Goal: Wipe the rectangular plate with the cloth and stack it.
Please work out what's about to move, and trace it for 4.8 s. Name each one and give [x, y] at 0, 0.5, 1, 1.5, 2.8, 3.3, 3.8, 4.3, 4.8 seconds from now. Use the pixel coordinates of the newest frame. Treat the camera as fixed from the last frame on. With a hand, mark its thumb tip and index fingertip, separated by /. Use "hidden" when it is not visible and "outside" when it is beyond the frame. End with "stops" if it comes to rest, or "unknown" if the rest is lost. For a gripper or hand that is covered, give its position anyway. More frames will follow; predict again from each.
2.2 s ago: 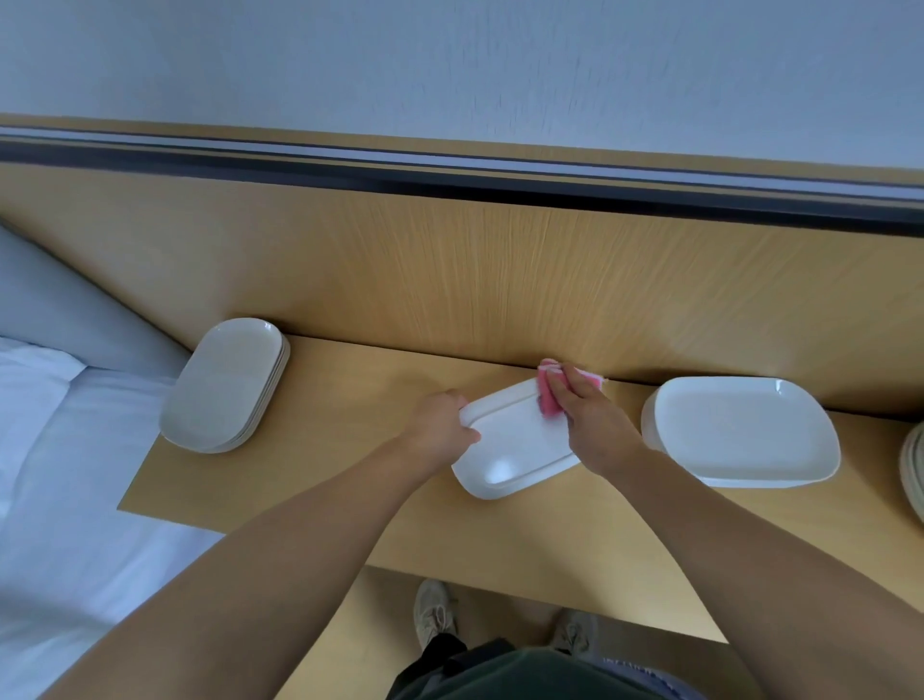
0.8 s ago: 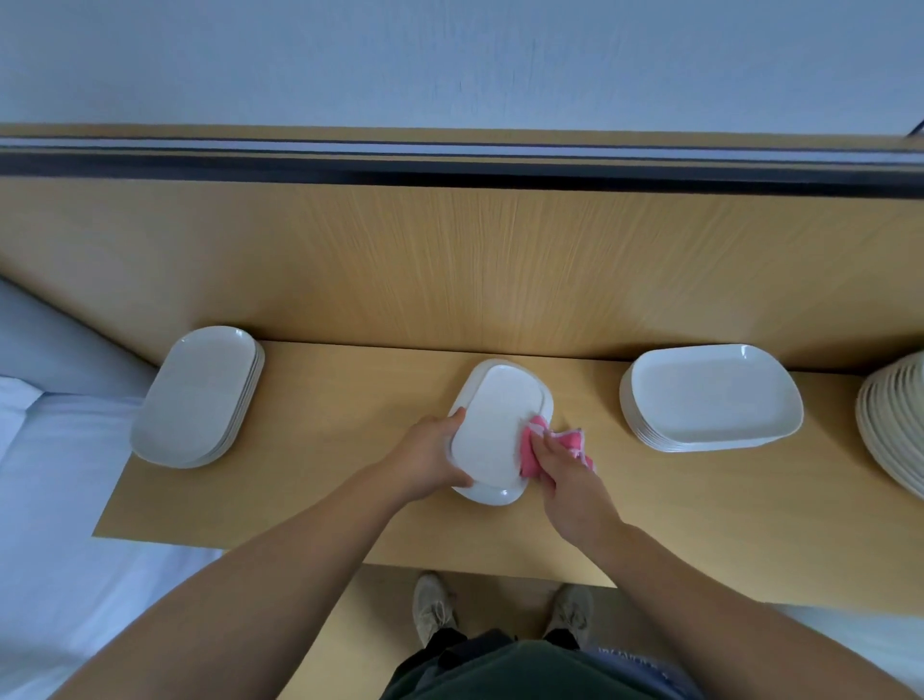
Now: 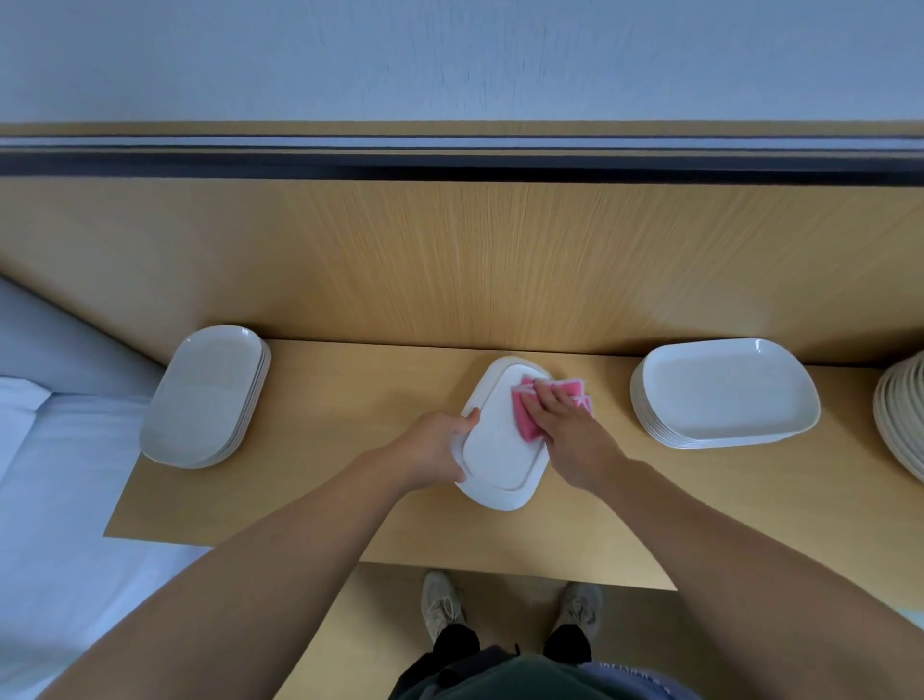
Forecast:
pink cloth: [544, 404] [517, 417] [542, 464] [570, 399] [353, 404] [381, 404] [582, 391] [791, 411] [804, 404]
white rectangular plate: [505, 433] [508, 427] [510, 420] [503, 392] [238, 393] [234, 386] [212, 386] stops
white rectangular plate: [731, 390] [731, 390] [731, 390] [731, 390] [731, 390] [731, 390] [731, 390] [731, 390] [708, 393]
left hand: [459, 476]/[480, 410] [457, 472]/[475, 420] [466, 468]/[481, 402] [469, 433]/[486, 421] [179, 467]/[209, 449] [211, 441]/[223, 421] [452, 383]/[457, 363] [646, 372]/[628, 356] [640, 377]/[636, 373]
right hand: [549, 427]/[526, 382] [507, 449]/[485, 399] [556, 487]/[510, 465] [596, 416]/[562, 382] [387, 415]/[337, 398] [411, 415]/[366, 401] [596, 404]/[574, 394] [819, 432]/[781, 411] [832, 424]/[796, 398]

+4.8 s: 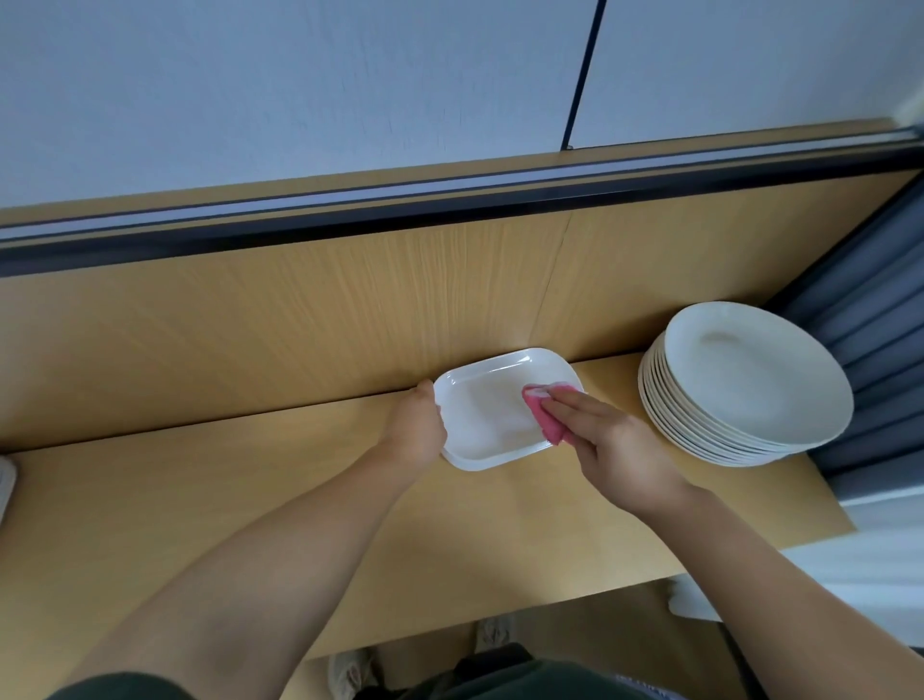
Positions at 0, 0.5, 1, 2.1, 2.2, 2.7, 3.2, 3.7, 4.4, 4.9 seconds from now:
pink cloth: [547, 411] [553, 412] [492, 397] [329, 475] [324, 477] [253, 500] [235, 532] [293, 527] [306, 473] [334, 461]
white rectangular plate: [505, 407] [500, 406] [442, 416] [308, 500] [309, 501] [315, 497] stops
left hand: [431, 408]/[432, 403] [422, 418]/[421, 400] [350, 425]/[357, 410] [248, 556]/[223, 473] [247, 569]/[224, 473] [244, 564]/[225, 470] [245, 566]/[233, 478] [239, 558]/[244, 497] [251, 570]/[271, 512] [263, 560]/[279, 518]
right hand: [573, 424]/[537, 408] [582, 428]/[542, 408] [526, 411]/[483, 394] [357, 525]/[338, 494] [340, 509]/[321, 476] [248, 540]/[233, 489] [209, 575]/[225, 536] [272, 560]/[295, 536] [343, 479]/[315, 486] [352, 484]/[318, 460]

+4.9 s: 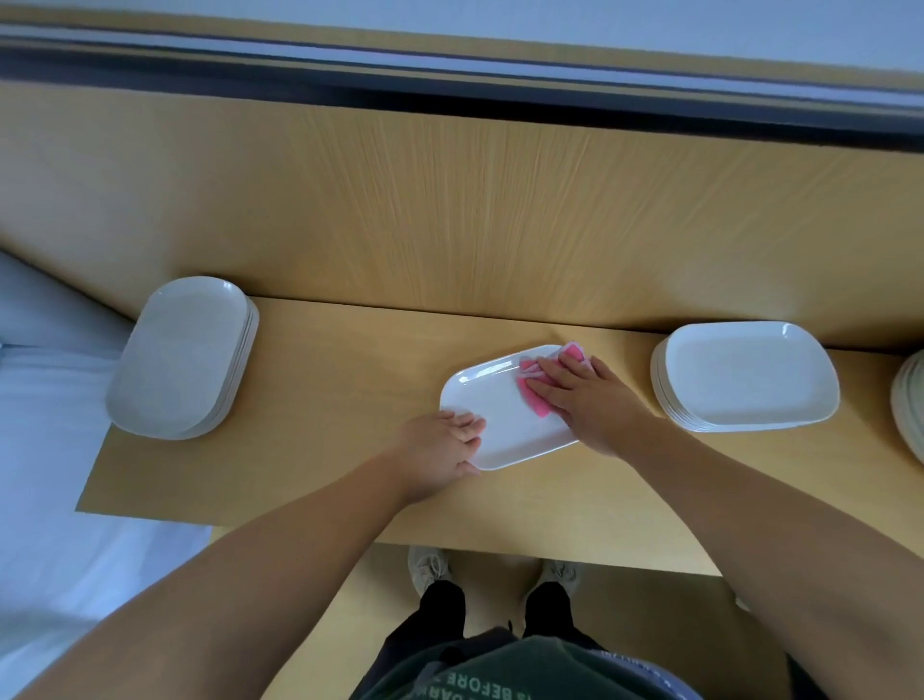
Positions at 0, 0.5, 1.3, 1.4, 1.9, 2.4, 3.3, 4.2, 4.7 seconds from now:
pink cloth: [543, 381] [560, 425] [607, 416] [612, 407] [629, 340] [584, 363] [549, 359] [562, 363] [579, 387]
white rectangular plate: [514, 406] [521, 408] [520, 396] [527, 386] [564, 397] [537, 404] [527, 410] [533, 418] [530, 423]
left hand: [484, 455]/[488, 421] [484, 457]/[483, 422] [455, 479]/[481, 455] [465, 467]/[498, 439] [518, 387]/[516, 366] [485, 394]/[479, 357] [476, 397]/[463, 350] [495, 462]/[490, 386] [502, 475]/[494, 393]
right hand: [558, 408]/[526, 375] [561, 451]/[555, 439] [626, 426]/[604, 420] [633, 418]/[605, 403] [649, 357]/[622, 322] [602, 381]/[577, 355] [562, 371]/[533, 341] [577, 375]/[553, 346] [591, 403]/[570, 370]

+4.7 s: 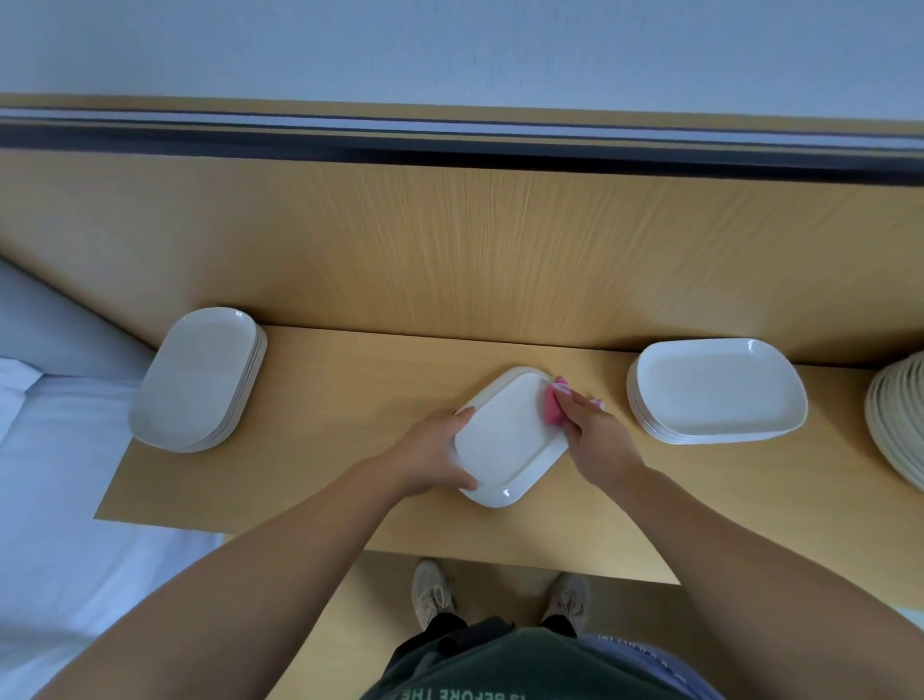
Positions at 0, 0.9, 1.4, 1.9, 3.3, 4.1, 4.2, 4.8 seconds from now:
pink cloth: [557, 403] [520, 449] [540, 397] [505, 430] [536, 403] [449, 376] [425, 375] [314, 385]
white rectangular plate: [510, 436] [512, 417] [509, 423] [514, 420] [504, 400] [332, 360] [305, 359] [229, 375]
left hand: [480, 483]/[475, 408] [479, 466]/[465, 394] [479, 475]/[467, 402] [479, 468]/[464, 397] [484, 448]/[470, 383] [311, 439]/[321, 415] [277, 453]/[291, 428] [165, 455]/[199, 418]
right hand: [568, 418]/[549, 387] [540, 510]/[503, 463] [556, 412]/[524, 377] [500, 461]/[468, 429] [553, 414]/[521, 393] [472, 392]/[433, 372] [449, 389]/[406, 371] [339, 394]/[295, 376]

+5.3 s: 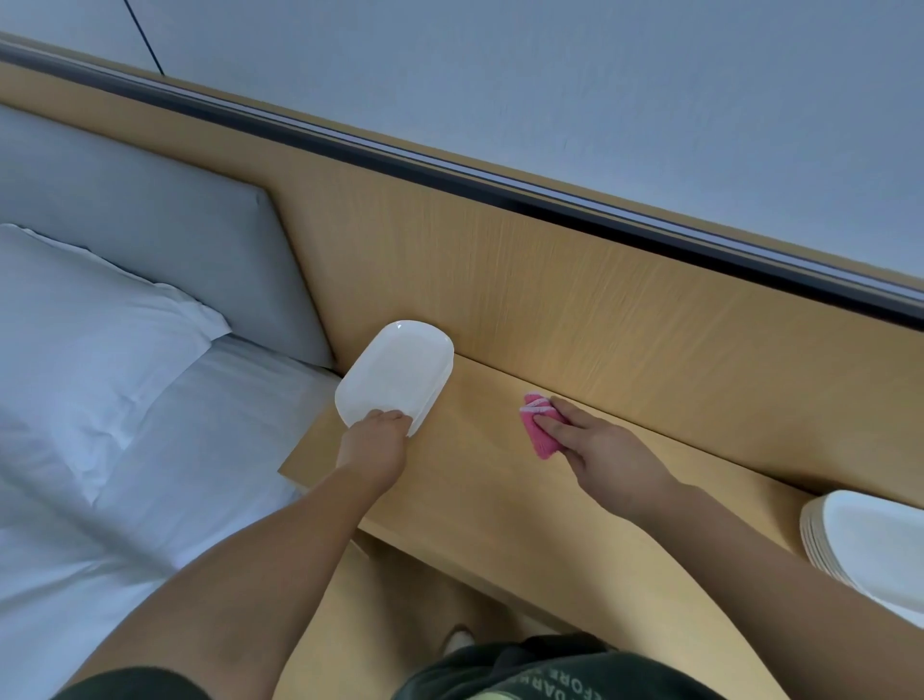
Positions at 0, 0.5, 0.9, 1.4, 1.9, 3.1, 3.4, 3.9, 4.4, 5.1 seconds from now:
pink cloth: [541, 424] [682, 450] outside outside outside outside [822, 508] [745, 504] [696, 511] [651, 499]
white rectangular plate: [396, 378] [373, 373] stops
white rectangular plate: [884, 548] [884, 548] [884, 548] [884, 548] [886, 558] [798, 528] [689, 519] [651, 525] stops
left hand: [392, 431]/[405, 427] [554, 434]/[556, 417] [769, 499]/[740, 500] [853, 527]/[823, 509] [826, 517]/[807, 507] [720, 481]/[722, 479] [618, 479]/[620, 478] [589, 481]/[582, 478] [606, 545]/[596, 458] [597, 533]/[596, 465]
right hand: [559, 438]/[529, 407] [703, 478]/[671, 441] outside outside outside outside [839, 530]/[813, 486] [759, 527]/[732, 482] [676, 542]/[672, 491] [616, 530]/[626, 472]

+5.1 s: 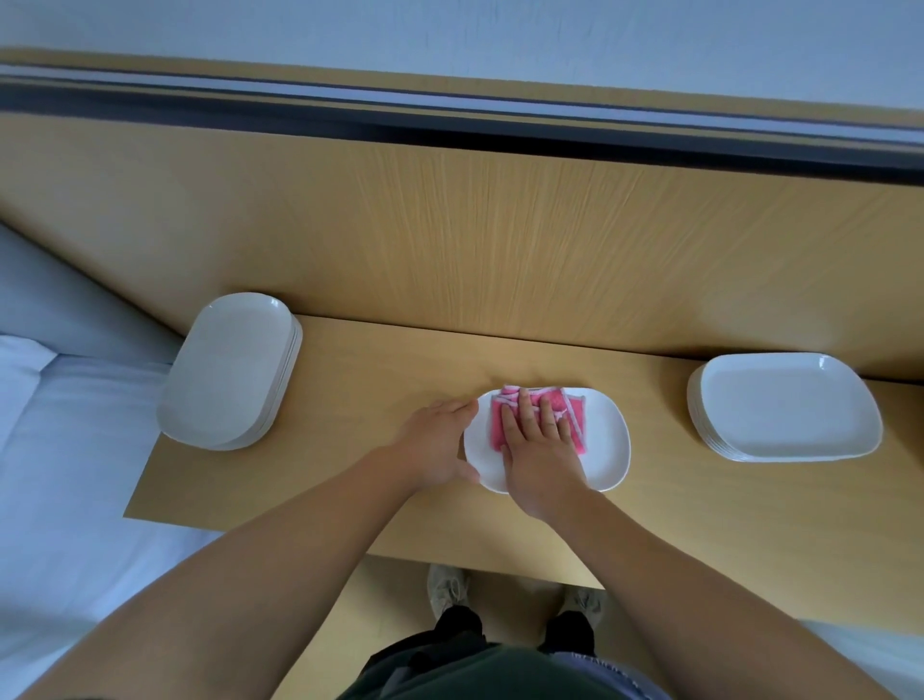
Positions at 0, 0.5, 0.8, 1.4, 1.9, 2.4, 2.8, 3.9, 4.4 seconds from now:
pink cloth: [537, 417] [514, 434] [524, 456] [547, 435] [576, 422] [584, 486] [612, 456] [657, 385] [579, 379]
white rectangular plate: [547, 440] [548, 439] [546, 440] [548, 441] [541, 440] [549, 444] [551, 445] [617, 445] [593, 438]
left hand: [485, 472]/[478, 398] [486, 466]/[485, 394] [483, 468]/[486, 397] [488, 481]/[494, 432] [497, 476]/[500, 453] [495, 476]/[485, 460] [475, 496]/[498, 487] [550, 398]/[547, 393] [535, 415]/[525, 403]
right hand: [509, 459]/[509, 397] [479, 473]/[471, 431] [515, 495]/[486, 458] [586, 465]/[531, 445] [590, 451]/[559, 412] [587, 497]/[575, 499] [634, 475]/[612, 469] [681, 407]/[655, 382] [613, 402]/[580, 381]

